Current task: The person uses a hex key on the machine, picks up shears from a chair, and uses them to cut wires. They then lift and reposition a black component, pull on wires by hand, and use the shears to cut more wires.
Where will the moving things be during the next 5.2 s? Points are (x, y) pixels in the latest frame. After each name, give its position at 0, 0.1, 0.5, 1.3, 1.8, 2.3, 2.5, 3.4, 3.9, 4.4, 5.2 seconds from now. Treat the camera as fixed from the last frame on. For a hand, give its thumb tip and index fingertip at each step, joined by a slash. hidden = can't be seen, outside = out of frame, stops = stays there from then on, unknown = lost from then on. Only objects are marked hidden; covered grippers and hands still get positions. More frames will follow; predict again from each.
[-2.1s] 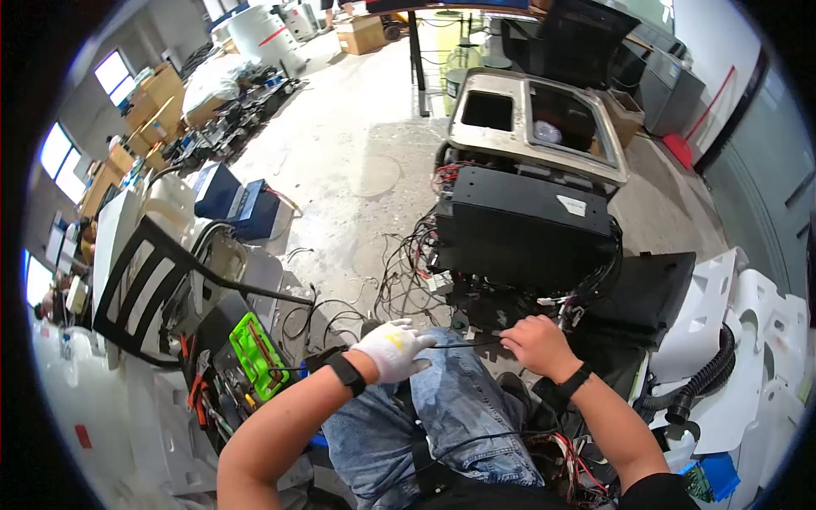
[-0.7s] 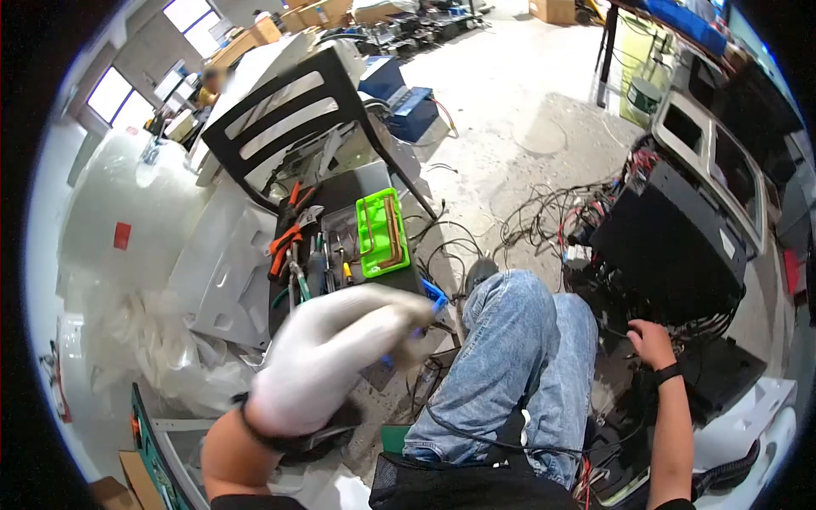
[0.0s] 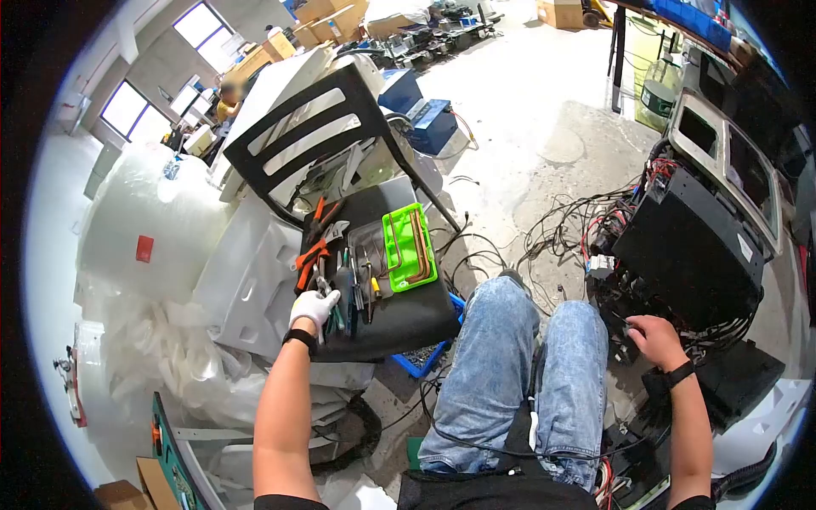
green-handled metal shears: (321, 286) (322, 286) (295, 312) (658, 358) (643, 368) (639, 370) (639, 372) (643, 349) (643, 363) (643, 351) (642, 358)
thin black cable: (618, 324) (617, 324) hidden hidden (650, 311) hidden hidden hidden hidden hidden (619, 321)
left hand: (340, 294)/(324, 309) (337, 296)/(324, 311) (289, 303)/(291, 318) (656, 375)/(645, 375) (630, 319)/(629, 320) (628, 314)/(639, 298) (632, 330)/(635, 323) (625, 321)/(622, 317) (630, 325)/(627, 321) (623, 315)/(630, 297) (597, 314)/(589, 309)
right hand: (632, 334)/(631, 323) (629, 333)/(629, 322) (630, 329)/(629, 317) (656, 374)/(640, 363) (635, 383)/(632, 384) (636, 392)/(649, 364) (640, 403)/(649, 369) (637, 366)/(651, 356) (635, 383)/(652, 372) (637, 375)/(657, 352) (634, 393)/(646, 368)

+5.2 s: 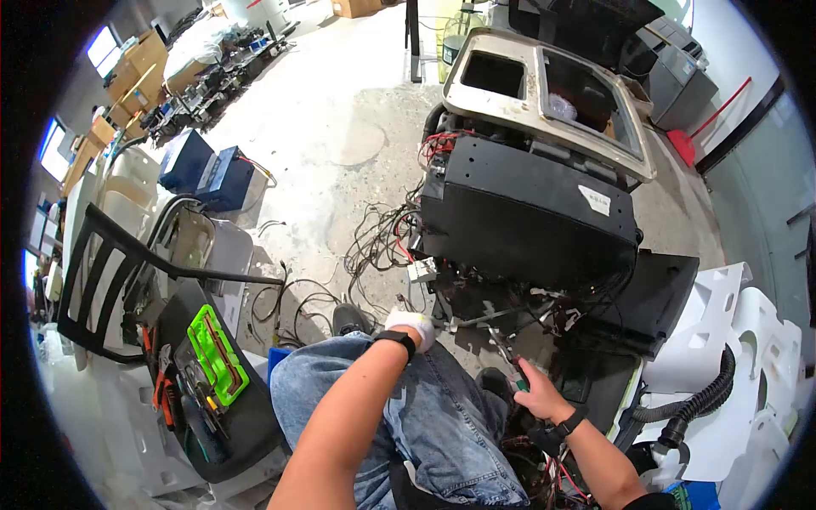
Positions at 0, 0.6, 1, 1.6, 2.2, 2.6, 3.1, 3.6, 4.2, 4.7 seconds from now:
green-handled metal shears: (507, 354) (487, 364) (471, 350) (476, 350) (481, 345) (512, 362) (510, 364) (502, 339) (654, 406) (577, 400)
thin black cable: (465, 323) (431, 307) (436, 329) (441, 333) (412, 330) (331, 218) (354, 215) stops
long black cable with white tags: hidden hidden hidden hidden hidden hidden hidden hidden (557, 372) (424, 297)
left hand: (433, 332)/(424, 327) (404, 316)/(397, 312) (415, 342)/(416, 335) (414, 348)/(423, 341) (388, 340)/(392, 337) (281, 266)/(283, 243) (340, 306)/(341, 290) (364, 332)/(362, 318) (511, 386)/(524, 351) (259, 324)/(261, 315)
right hand: (515, 395)/(519, 360) (502, 400)/(496, 357) (472, 390)/(470, 363) (479, 391)/(480, 373) (487, 383)/(491, 368) (517, 401)/(519, 384) (510, 386)/(517, 370) (508, 363)/(512, 334) (623, 446)/(623, 388) (570, 439)/(562, 389)

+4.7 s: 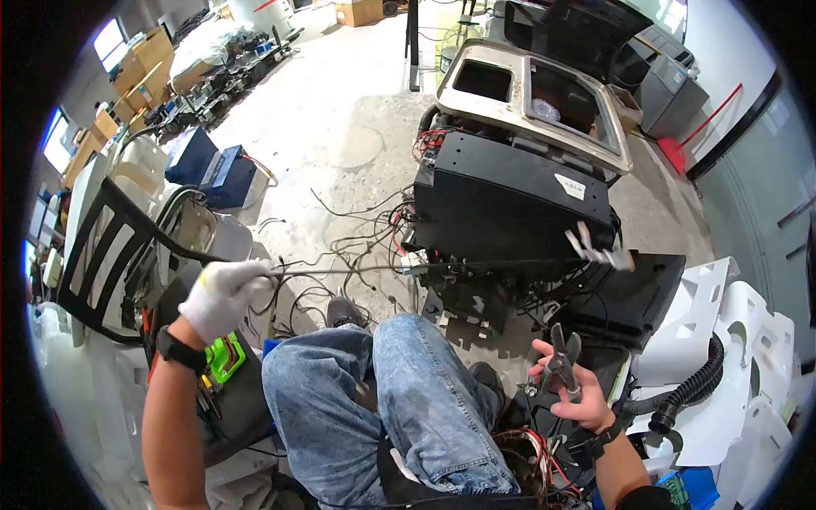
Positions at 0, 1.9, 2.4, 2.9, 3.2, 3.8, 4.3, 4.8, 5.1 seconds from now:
green-handled metal shears: (560, 368) (597, 321) (623, 265) (620, 309) (579, 332) (564, 317) (544, 350) (524, 368) (523, 357)
long black cable with white tags: (414, 266) (378, 255) (350, 226) (434, 305) (431, 287) (470, 317) (231, 242) (261, 243) (279, 244)
left hand: (264, 284)/(266, 278) (135, 314)/(142, 304) (167, 268)/(171, 245) (554, 334)/(552, 315) (548, 310)/(539, 308) (546, 323)/(543, 317) (246, 159)/(257, 141) (350, 253)/(352, 232) (383, 249)/(389, 230)
right hand: (556, 408)/(545, 358) (585, 344)/(580, 323) (619, 300)/(607, 252) (616, 346)/(608, 302) (575, 369)/(570, 331) (562, 351)/(556, 337) (544, 383)/(541, 357) (523, 394)/(520, 376) (519, 384)/(518, 365)

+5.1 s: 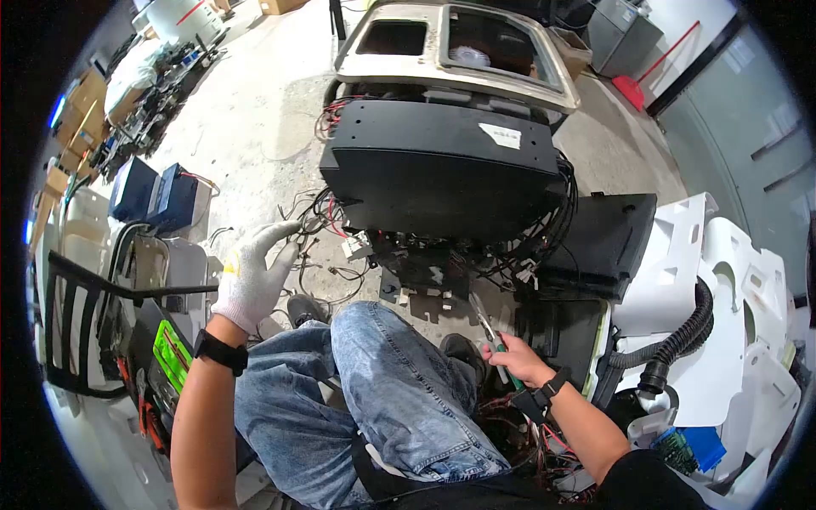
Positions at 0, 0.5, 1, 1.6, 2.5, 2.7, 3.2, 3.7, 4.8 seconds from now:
green-handled metal shears: (488, 329) (455, 322) (253, 389) (130, 429) hidden hidden hidden hidden hidden
long black cable with white tags: (229, 254) (257, 249) stops
left hand: (293, 253)/(297, 230) (308, 346)/(311, 325) (291, 443)/(285, 426) (144, 452)/(155, 462) (138, 405)/(137, 402) (141, 389)/(142, 379) (267, 339)/(271, 324) (342, 357)/(344, 341) (335, 357)/(339, 344)
right hand: (487, 359)/(484, 337) (456, 354)/(450, 314) (265, 457)/(230, 375) (281, 436)/(254, 389) (402, 323)/(395, 292) (493, 278)/(487, 255) (684, 205)/(672, 198) (494, 279)/(500, 257) (494, 244)/(486, 254)

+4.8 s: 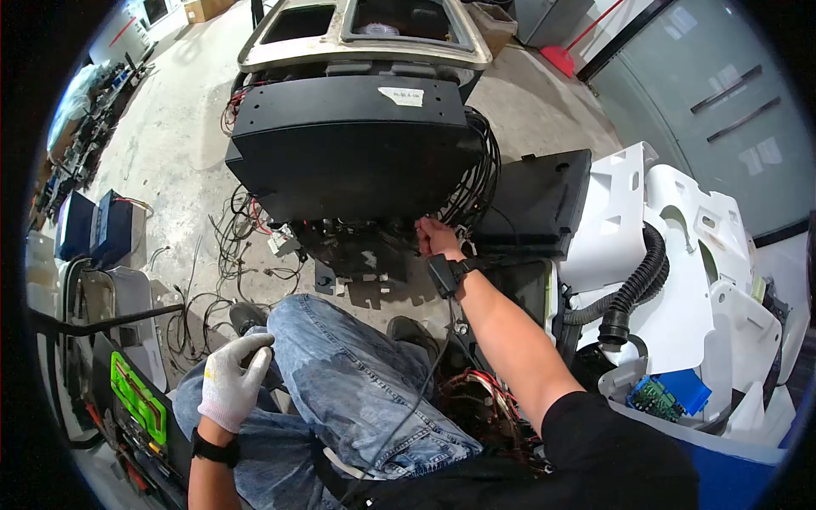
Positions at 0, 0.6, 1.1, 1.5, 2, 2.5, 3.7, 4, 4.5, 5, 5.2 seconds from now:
left hand: (264, 355)/(267, 341) (255, 352)/(258, 336) (230, 365)/(233, 348) (182, 379)/(185, 363) (157, 385)/(173, 374) (159, 388)/(173, 380) (169, 386)/(178, 377) (168, 383)/(178, 374) (168, 385)/(178, 377) (168, 390)/(180, 384) (169, 396)/(179, 390)
right hand: (420, 217)/(413, 228) (415, 225)/(411, 235) (416, 236)/(415, 245) (394, 270)/(394, 274) (364, 271)/(363, 271) (383, 252)/(395, 239) (440, 333)/(440, 322) (446, 304)/(447, 289) (403, 274)/(403, 279) (388, 235)/(388, 222) (404, 237)/(404, 230)

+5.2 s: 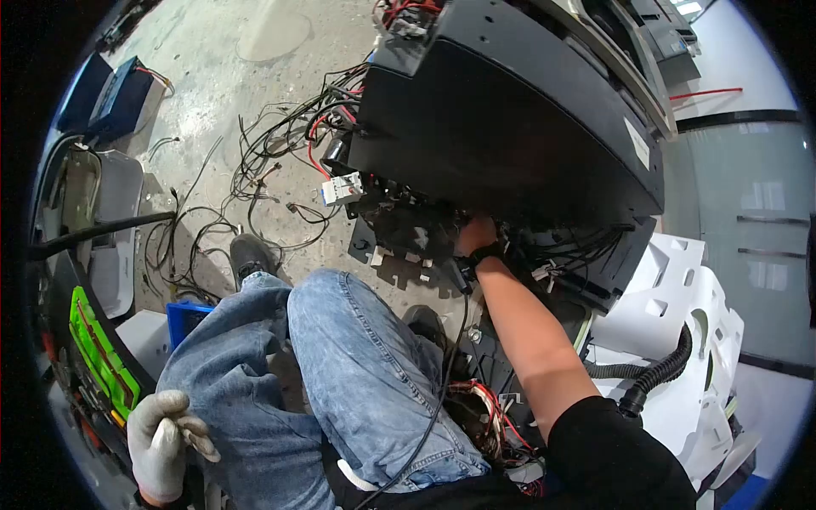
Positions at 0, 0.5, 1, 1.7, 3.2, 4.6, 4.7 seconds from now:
left hand: (164, 417)/(173, 394) (157, 424)/(165, 400) (157, 425)/(163, 397) (155, 416)/(161, 392) (275, 87)/(300, 81) (278, 158)/(293, 155) (280, 159)/(294, 156)
right hand: (466, 229)/(468, 221) (470, 214)/(475, 201) (468, 215)/(479, 204) (471, 213)/(477, 202) (467, 210)/(473, 194) stops

